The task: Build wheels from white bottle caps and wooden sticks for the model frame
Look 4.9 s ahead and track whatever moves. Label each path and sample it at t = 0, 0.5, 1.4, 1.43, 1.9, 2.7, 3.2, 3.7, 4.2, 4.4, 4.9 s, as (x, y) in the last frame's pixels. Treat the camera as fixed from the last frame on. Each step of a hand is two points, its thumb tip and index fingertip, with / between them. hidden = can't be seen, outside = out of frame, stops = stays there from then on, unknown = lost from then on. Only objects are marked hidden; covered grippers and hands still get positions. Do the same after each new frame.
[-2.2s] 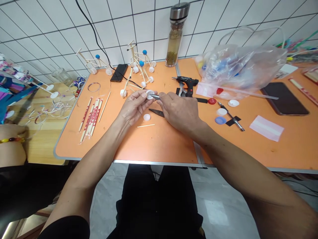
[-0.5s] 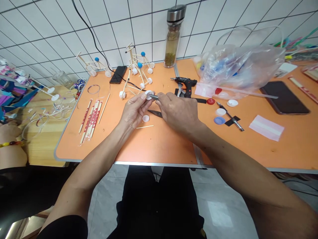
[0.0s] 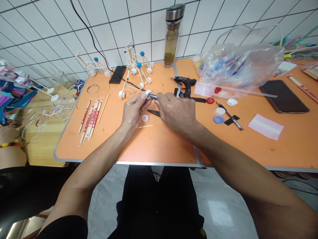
right hand: (160, 102)/(160, 101) (154, 101)/(153, 104) (152, 101)/(150, 108) (152, 101)/(151, 108) (151, 100)/(151, 108) (152, 102)/(152, 107) (152, 102)/(151, 108) (155, 104)/(154, 107) (155, 104)/(154, 103) (151, 102)/(152, 108) (152, 101)/(155, 108)

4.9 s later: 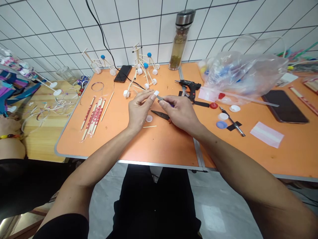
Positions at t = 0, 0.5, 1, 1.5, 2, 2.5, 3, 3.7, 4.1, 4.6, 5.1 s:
right hand: (159, 101)/(160, 109) (164, 104)/(163, 103) (158, 102)/(156, 108) (158, 102)/(156, 109) (163, 104)/(162, 102) (158, 101)/(155, 108) (158, 101)/(160, 110) (158, 102)/(157, 109) (160, 104)/(158, 105) (161, 103)/(159, 106) (157, 102)/(157, 109)

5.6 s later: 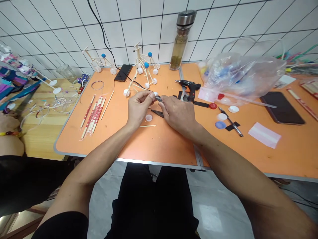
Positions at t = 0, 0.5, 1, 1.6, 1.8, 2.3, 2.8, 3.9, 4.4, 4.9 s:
white bottle cap: (156, 95) (156, 94) (155, 92) (152, 93) (149, 94) (153, 94) (153, 94) (154, 95) (155, 93) (156, 92)
left hand: (158, 92)/(155, 95) (157, 94)/(156, 93) (157, 93)/(156, 91) (152, 90)/(152, 91) (147, 89)/(148, 92) (151, 90)/(153, 92) (152, 90)/(152, 93) (154, 91)/(154, 93) (157, 94)/(157, 93) (156, 95)/(157, 92)
right hand: (161, 104)/(162, 101) (157, 101)/(155, 108) (155, 99)/(155, 108) (158, 105)/(158, 103) (158, 105)/(158, 105) (160, 103)/(160, 103) (160, 102)/(161, 104) (160, 103)/(161, 104) (157, 100)/(156, 107) (157, 100)/(155, 108)

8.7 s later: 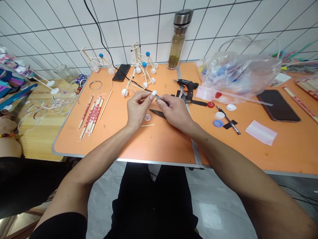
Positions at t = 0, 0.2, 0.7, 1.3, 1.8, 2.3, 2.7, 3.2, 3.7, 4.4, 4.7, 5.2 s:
left hand: (156, 94)/(154, 95) (155, 93)/(153, 94) (157, 95)/(154, 93) (156, 95)/(154, 94) (157, 94)/(155, 95) (157, 95)/(154, 95) (155, 95)/(154, 93) (156, 95)/(155, 95) (157, 94)/(153, 95) (156, 93)/(153, 89) (156, 95)/(153, 91) (150, 88)/(149, 90)
right hand: (157, 101)/(158, 107) (159, 103)/(159, 102) (155, 100)/(154, 108) (155, 101)/(156, 108) (159, 104)/(159, 102) (161, 104)/(160, 101) (156, 100)/(154, 107) (155, 101)/(155, 108) (159, 104)/(160, 104) (156, 99)/(154, 106) (156, 101)/(157, 105) (156, 103)/(159, 109)

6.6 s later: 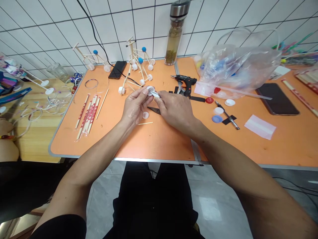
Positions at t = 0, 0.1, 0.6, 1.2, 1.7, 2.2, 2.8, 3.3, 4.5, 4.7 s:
left hand: (149, 87)/(150, 88) (149, 87)/(150, 88) (152, 91)/(151, 87) (153, 92)/(153, 89) (150, 93)/(152, 90) (151, 93)/(151, 91) (150, 92)/(154, 91) (151, 95)/(154, 91) (153, 97)/(156, 92) (153, 96)/(155, 94)
right hand: (158, 98)/(158, 100) (158, 98)/(158, 100) (154, 96)/(154, 104) (153, 97)/(152, 102) (155, 98)/(152, 102) (150, 99)/(152, 105) (153, 100)/(157, 107) (150, 100)/(151, 105) (153, 99)/(153, 105) (153, 101)/(154, 107)

